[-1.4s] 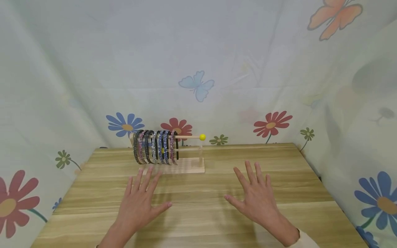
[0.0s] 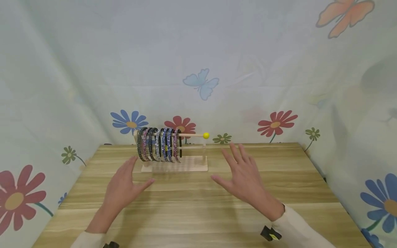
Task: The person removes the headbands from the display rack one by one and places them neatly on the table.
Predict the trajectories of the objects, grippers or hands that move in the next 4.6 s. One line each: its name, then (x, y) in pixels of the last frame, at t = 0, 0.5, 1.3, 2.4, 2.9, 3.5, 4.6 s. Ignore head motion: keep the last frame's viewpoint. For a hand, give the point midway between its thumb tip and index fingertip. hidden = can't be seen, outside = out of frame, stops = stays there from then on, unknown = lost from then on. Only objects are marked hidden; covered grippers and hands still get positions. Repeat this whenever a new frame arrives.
right hand: (213, 161) (202, 155) (187, 149) (176, 149) (174, 148) (173, 150) (178, 145)

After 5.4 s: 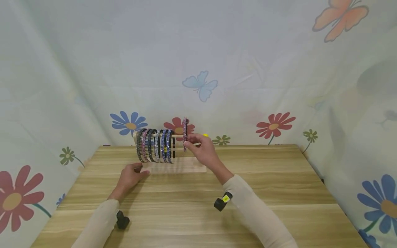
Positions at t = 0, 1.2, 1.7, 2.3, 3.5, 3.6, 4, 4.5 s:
pink rhinestone headband: (185, 133) (201, 127) (210, 127) (228, 128) (278, 141) (280, 141) (288, 147) (290, 151)
right hand: (182, 141) (195, 133) (202, 132) (217, 131) (259, 139) (261, 140) (268, 144) (270, 148)

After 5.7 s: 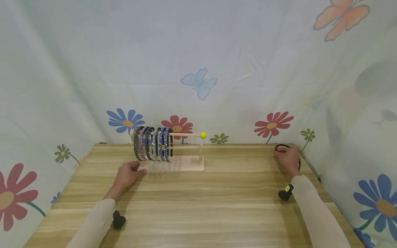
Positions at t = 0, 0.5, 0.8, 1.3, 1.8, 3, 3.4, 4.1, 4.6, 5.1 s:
right hand: (269, 150) (268, 151) (267, 153) (269, 152) (265, 143) (224, 134) (199, 135) (174, 144) (166, 147) (163, 148)

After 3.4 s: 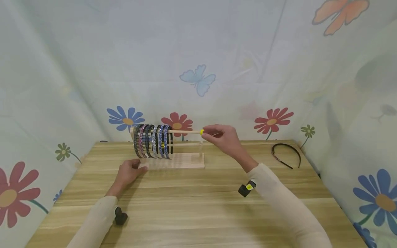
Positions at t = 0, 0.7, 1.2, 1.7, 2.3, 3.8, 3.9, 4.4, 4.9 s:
blue rhinestone headband: (167, 141) (167, 141) (167, 141) (167, 141) (167, 141) (177, 130) (178, 129) (187, 125) (199, 121)
right hand: (199, 133) (174, 141) (166, 144) (163, 145) (163, 146) (173, 137) (174, 136) (183, 132) (194, 128)

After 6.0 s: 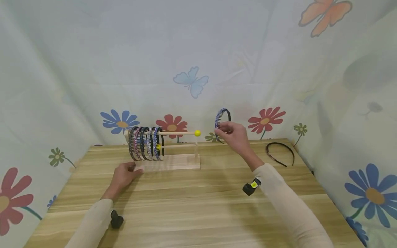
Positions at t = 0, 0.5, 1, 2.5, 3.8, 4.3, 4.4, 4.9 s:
blue rhinestone headband: (223, 125) (235, 133) (244, 139) (250, 149) (250, 154) stops
right hand: (212, 129) (221, 134) (227, 137) (233, 145) (233, 149) (233, 148) (233, 147) (232, 137)

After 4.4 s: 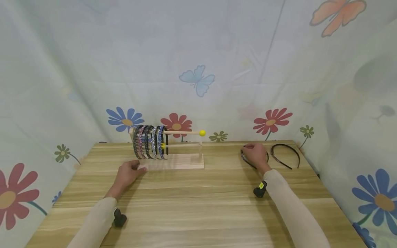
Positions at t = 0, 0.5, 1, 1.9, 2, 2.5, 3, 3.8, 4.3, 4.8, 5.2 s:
silver-blue rhinestone headband: (161, 142) (161, 142) (161, 142) (161, 142) (161, 142) (161, 142) (161, 142) (161, 142) (161, 141) (164, 137) (167, 133)
right hand: (238, 147) (236, 138) (229, 131) (194, 138) (190, 138) (170, 142) (163, 145) (157, 146) (158, 147) (161, 143) (164, 139)

